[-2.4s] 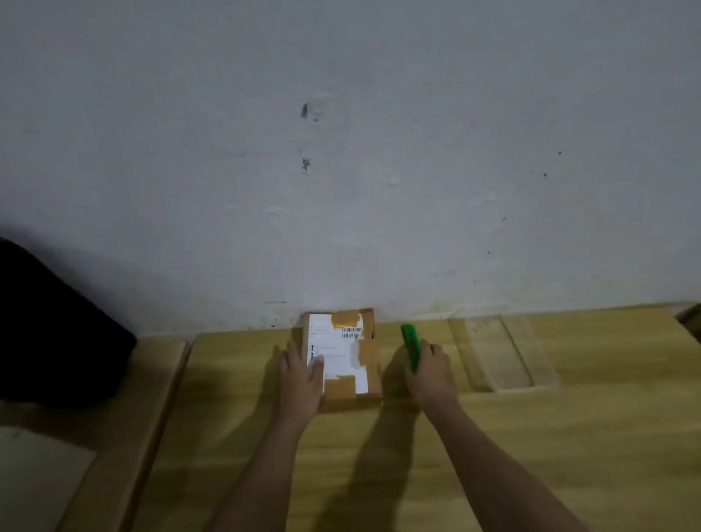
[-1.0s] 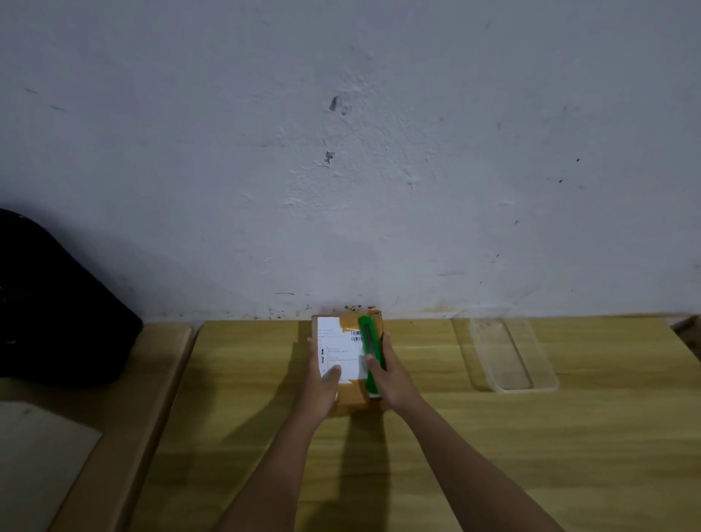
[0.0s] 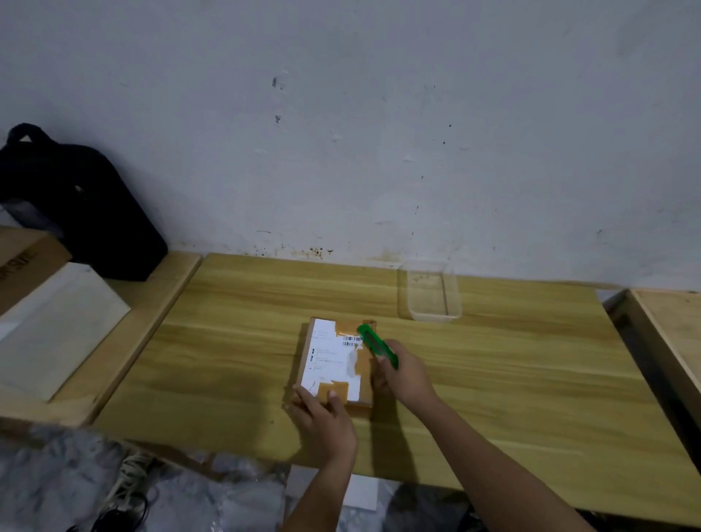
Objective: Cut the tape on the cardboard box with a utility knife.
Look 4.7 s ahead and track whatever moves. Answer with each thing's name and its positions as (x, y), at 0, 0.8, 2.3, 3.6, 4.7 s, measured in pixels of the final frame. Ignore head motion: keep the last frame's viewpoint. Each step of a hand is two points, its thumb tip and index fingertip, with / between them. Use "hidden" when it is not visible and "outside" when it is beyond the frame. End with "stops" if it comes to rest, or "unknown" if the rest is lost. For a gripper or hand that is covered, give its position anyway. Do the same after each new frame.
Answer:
cardboard box with white label: (336, 363) (330, 329) (354, 332) (362, 344) (368, 347)
green utility knife: (378, 346) (376, 312) (411, 322) (404, 336) (422, 335)
left hand: (333, 391)/(298, 385) (304, 329)/(283, 316) (335, 339)/(311, 317) (379, 377)/(334, 338) (366, 344)/(347, 306)
right hand: (382, 356)/(380, 342) (383, 318)/(381, 304) (415, 331)/(408, 308) (412, 343)/(400, 331) (427, 341)/(422, 324)

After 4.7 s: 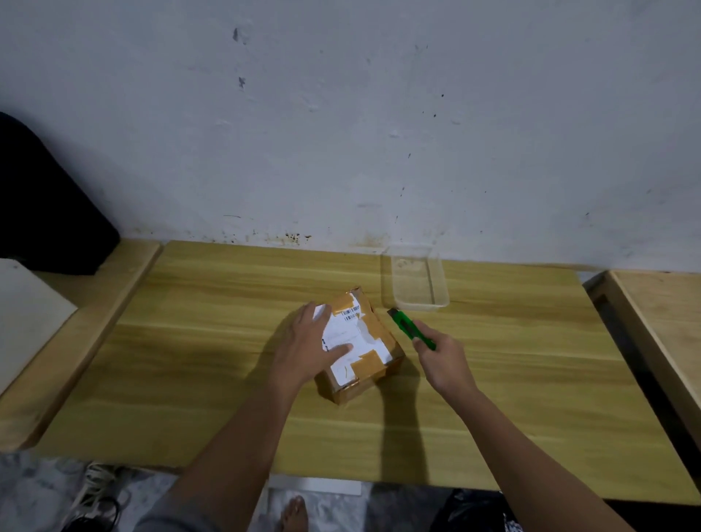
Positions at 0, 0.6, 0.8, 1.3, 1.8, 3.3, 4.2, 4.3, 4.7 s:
cardboard box with white label: (354, 343) (326, 333) (331, 336) (329, 334) (328, 333) (327, 326) (301, 295) stops
green utility knife: (412, 329) (414, 332) (402, 337) (378, 319) (374, 318) (416, 340) (355, 278) (355, 272) (356, 263)
left hand: (351, 341)/(329, 299) (332, 341)/(285, 324) (339, 356)/(291, 333) (347, 360)/(293, 323) (346, 359)/(291, 324) (316, 342)/(276, 341) (283, 271)/(272, 256) stops
right hand: (417, 336)/(411, 317) (419, 340)/(413, 318) (409, 343)/(402, 323) (384, 329)/(376, 306) (384, 332)/(380, 311) (416, 347)/(420, 329) (358, 292)/(369, 274) (356, 287)/(368, 270) (357, 275)/(373, 264)

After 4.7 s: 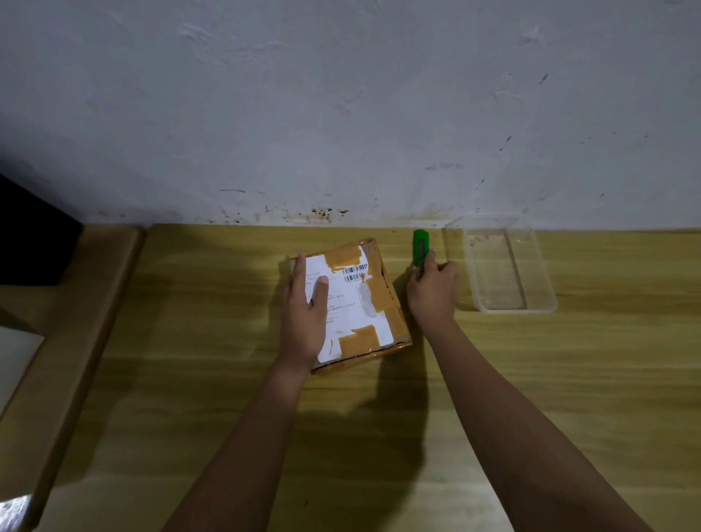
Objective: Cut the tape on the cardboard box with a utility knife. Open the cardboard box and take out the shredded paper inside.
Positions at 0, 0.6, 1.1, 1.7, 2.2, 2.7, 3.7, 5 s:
cardboard box with white label: (350, 305) (348, 306) (344, 337) (418, 391) (417, 392) (418, 404) (424, 393) (428, 390)
white shredded paper: hidden hidden hidden hidden hidden (427, 437) (427, 437) (423, 414)
left hand: (323, 279)/(301, 252) (317, 279)/(292, 253) (294, 378)/(272, 357) (349, 367)/(340, 344) (349, 364)/(341, 340) (351, 366)/(350, 344) (355, 386)/(348, 355) (413, 428)/(409, 368)
right hand: (417, 265)/(437, 246) (413, 257)/(423, 240) (393, 292)/(394, 282) (455, 445)/(450, 430) (445, 436)/(434, 416) (457, 412)/(451, 406) (454, 302)/(480, 245) (423, 428)/(419, 371)

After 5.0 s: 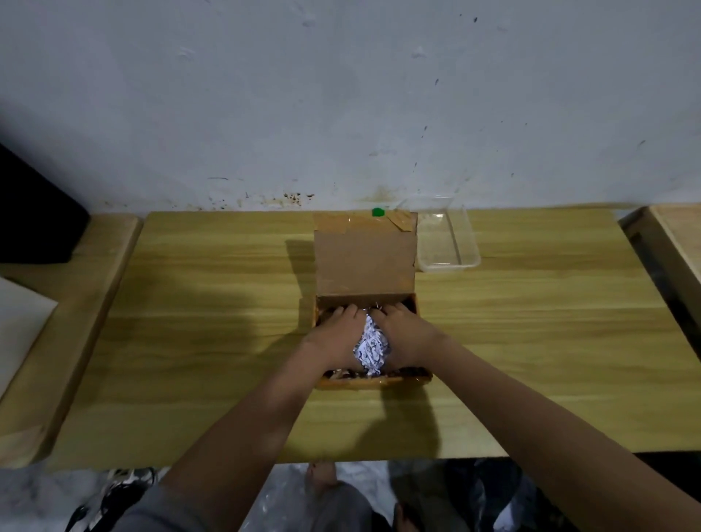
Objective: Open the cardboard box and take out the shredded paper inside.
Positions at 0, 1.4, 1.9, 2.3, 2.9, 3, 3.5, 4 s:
white shredded paper: (371, 344) (367, 314) (499, 329) (524, 353) (526, 356) (530, 363) (523, 359) (523, 359)
left hand: (366, 360)/(364, 315) (367, 345)/(364, 289) (495, 357)/(491, 295) (525, 374)/(523, 319) (499, 355)/(506, 309) (494, 343)/(494, 303) (297, 291)/(297, 294) (309, 289)/(318, 298)
right hand: (372, 355)/(369, 314) (368, 342)/(364, 286) (498, 349)/(488, 293) (524, 378)/(518, 323) (548, 369)/(547, 321) (553, 349)/(546, 317) (377, 344)/(369, 315) (344, 349)/(338, 334)

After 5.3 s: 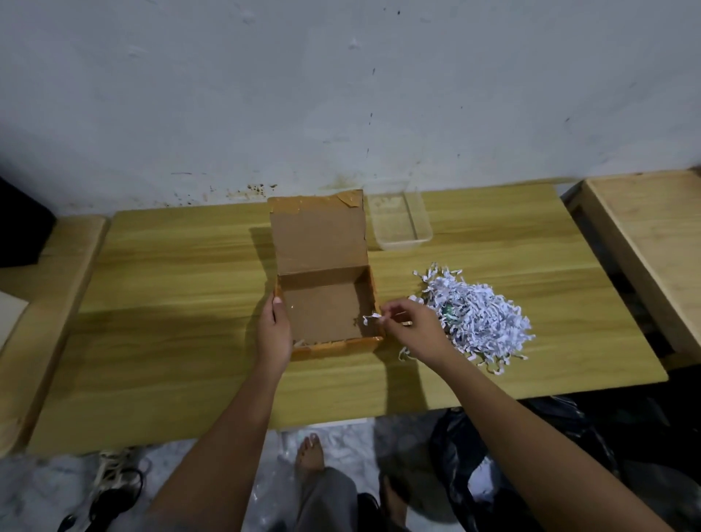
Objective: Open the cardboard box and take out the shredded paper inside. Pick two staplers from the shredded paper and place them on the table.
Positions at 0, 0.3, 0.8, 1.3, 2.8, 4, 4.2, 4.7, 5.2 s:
white shredded paper: (475, 319) (475, 319) (475, 319) (481, 321) (578, 313) stops
mint green stapler: hidden hidden hidden hidden (466, 304) (476, 292) (479, 291) (491, 242) (477, 252)
left hand: (277, 298)/(276, 291) (277, 297)/(279, 292) (281, 287)/(275, 269) (480, 318)/(483, 288) (433, 297)/(429, 276) (426, 300)/(422, 280) (426, 300)/(422, 279) (429, 299)/(426, 275) (443, 283)/(437, 267)
right hand: (383, 320)/(382, 315) (382, 324)/(384, 324) (472, 289)/(467, 281) (500, 337)/(493, 306) (526, 315)/(518, 306) (477, 305)/(478, 285) (482, 303)/(476, 280) (486, 253)/(494, 233) (471, 253)/(477, 254)

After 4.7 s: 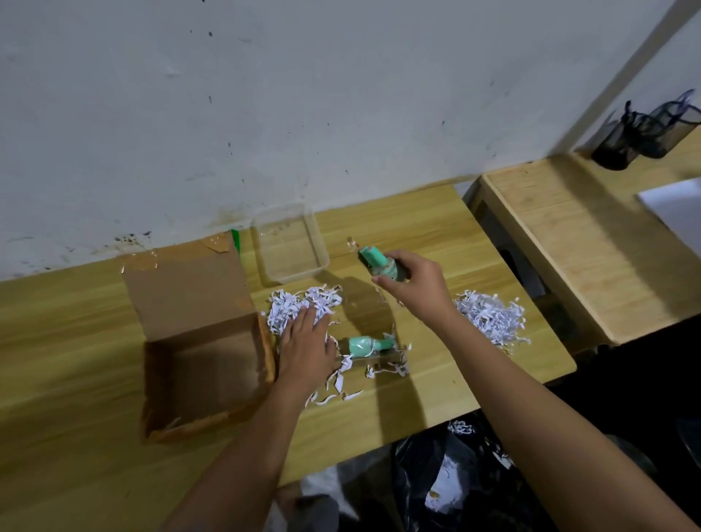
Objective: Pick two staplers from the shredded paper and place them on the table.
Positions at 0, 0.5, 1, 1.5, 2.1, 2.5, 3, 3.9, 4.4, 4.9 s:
white shredded paper: (491, 318) (491, 318) (491, 318) (491, 318) (491, 318) (491, 318) (491, 318) (491, 318) (491, 318) (470, 325)
mint green stapler: (379, 263) (373, 274) (363, 231) (341, 222) stops
mint green stapler: (370, 347) (370, 347) (370, 347) (370, 347) (368, 348) (366, 347) (388, 281) (381, 217) stops
left hand: (332, 332)/(328, 305) (343, 313)/(339, 295) (337, 312)/(329, 287) (337, 312)/(327, 288) (335, 326)/(329, 300) (334, 326)/(329, 302) (337, 324)/(329, 298) (339, 323)/(332, 309) (333, 313)/(332, 297) (351, 327)/(336, 311)
right hand: (374, 276)/(382, 253) (365, 276)/(374, 275) (359, 227)/(370, 226) (345, 220)/(351, 218) (376, 341)/(373, 331) (381, 346)/(376, 328) (406, 289)/(403, 277) (389, 220)/(393, 220) (423, 247)/(431, 235) (437, 324)/(455, 300)

